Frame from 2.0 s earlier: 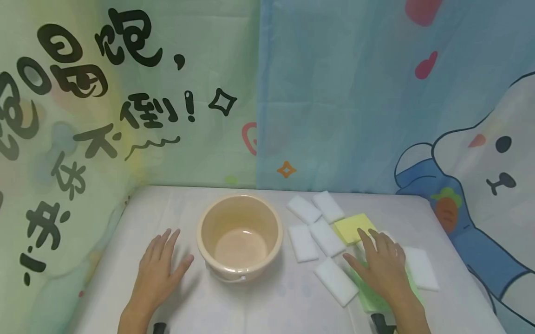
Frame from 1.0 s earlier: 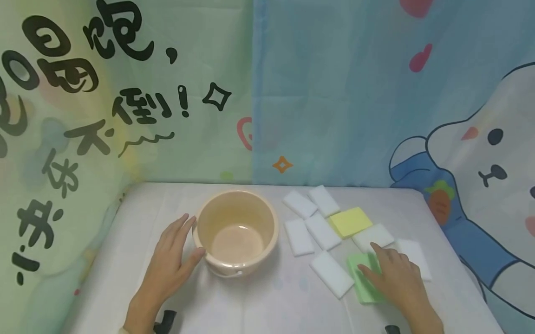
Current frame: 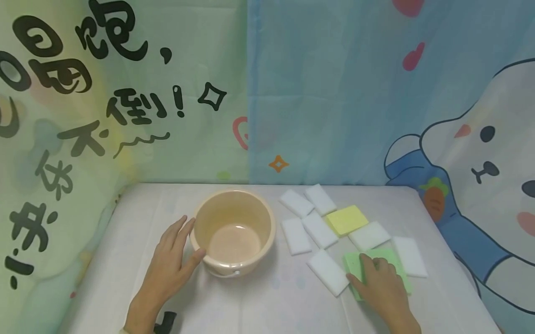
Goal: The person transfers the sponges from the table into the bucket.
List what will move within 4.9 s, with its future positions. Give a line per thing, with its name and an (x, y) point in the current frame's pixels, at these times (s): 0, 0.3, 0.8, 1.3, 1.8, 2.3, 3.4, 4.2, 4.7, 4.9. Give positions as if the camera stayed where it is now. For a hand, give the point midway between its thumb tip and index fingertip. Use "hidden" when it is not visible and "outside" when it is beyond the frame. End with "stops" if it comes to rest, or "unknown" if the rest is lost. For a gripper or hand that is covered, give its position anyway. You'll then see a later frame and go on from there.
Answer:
white rectangular sponge: (329, 273) (329, 273) (329, 273) (324, 269) (320, 265) (316, 255) (264, 213) (226, 213) (226, 222) (227, 222)
right hand: (368, 259) (363, 259) (340, 258) (337, 259) (333, 254) (331, 248) (285, 210) (246, 210) (246, 218) (247, 218)

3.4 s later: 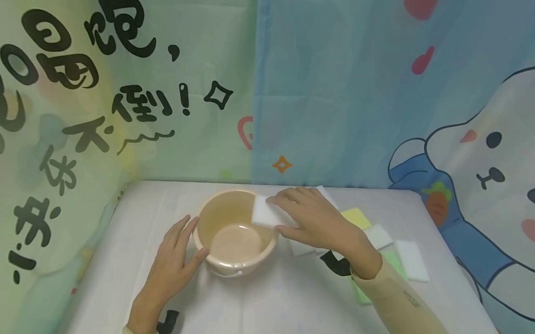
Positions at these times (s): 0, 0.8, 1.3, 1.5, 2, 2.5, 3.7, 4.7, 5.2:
white rectangular sponge: (269, 213) (230, 212) (230, 222) (230, 222) (238, 240) stops
right hand: (290, 211) (250, 210) (250, 218) (251, 218) (254, 218) (272, 216) (327, 216) (337, 221) (334, 222)

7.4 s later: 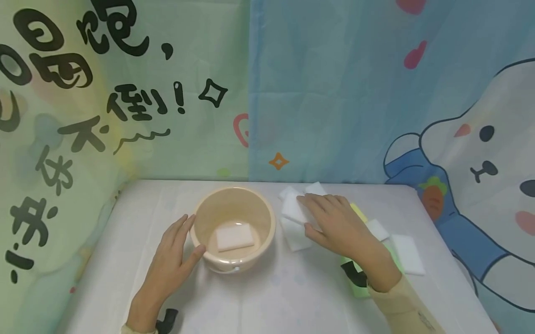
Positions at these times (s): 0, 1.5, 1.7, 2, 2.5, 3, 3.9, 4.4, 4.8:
white rectangular sponge: (298, 211) (228, 239) (228, 241) (230, 243) (230, 244) (235, 248) stops
right hand: (318, 208) (250, 232) (251, 233) (252, 237) (252, 236) (260, 220) (321, 218) (350, 241) (360, 252)

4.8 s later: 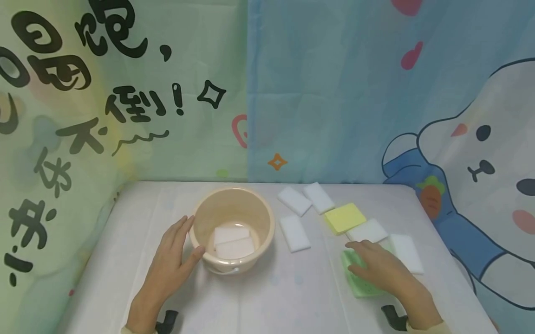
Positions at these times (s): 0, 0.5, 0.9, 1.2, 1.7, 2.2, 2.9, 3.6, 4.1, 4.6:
green rectangular sponge: (362, 274) (362, 274) (360, 275) (359, 275) (357, 275) (350, 274) (341, 264) (328, 242) (300, 216) (261, 207)
right hand: (359, 252) (356, 256) (355, 254) (358, 256) (358, 257) (355, 258) (350, 253) (337, 235) (312, 214) (277, 205)

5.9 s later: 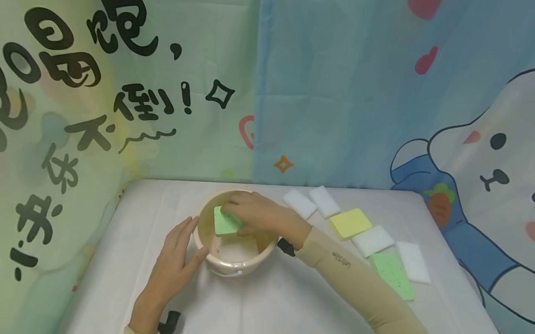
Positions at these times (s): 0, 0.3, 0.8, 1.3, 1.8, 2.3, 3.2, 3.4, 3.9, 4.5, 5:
green rectangular sponge: (233, 221) (234, 222) (238, 233) stops
right hand: (251, 218) (250, 218) (252, 217) (271, 213) (300, 208) (327, 209) (358, 218) (358, 220) (357, 221) (358, 219) (356, 215)

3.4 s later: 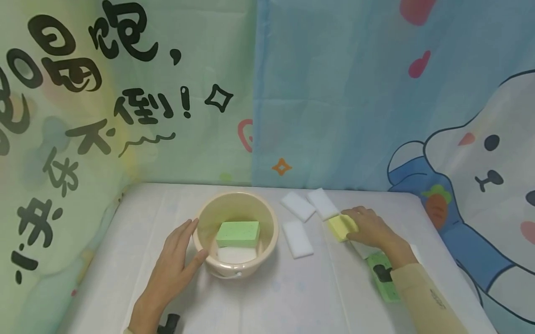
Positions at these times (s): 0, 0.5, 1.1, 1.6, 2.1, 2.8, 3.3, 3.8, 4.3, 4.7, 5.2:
yellow rectangular sponge: (344, 226) (343, 227) (343, 225) (343, 220) (332, 217) (314, 213) (289, 213) (262, 217) (239, 226) (232, 236) (231, 245)
right hand: (356, 221) (356, 223) (356, 221) (354, 216) (347, 214) (330, 210) (310, 210) (285, 214) (265, 224) (254, 232) (253, 240)

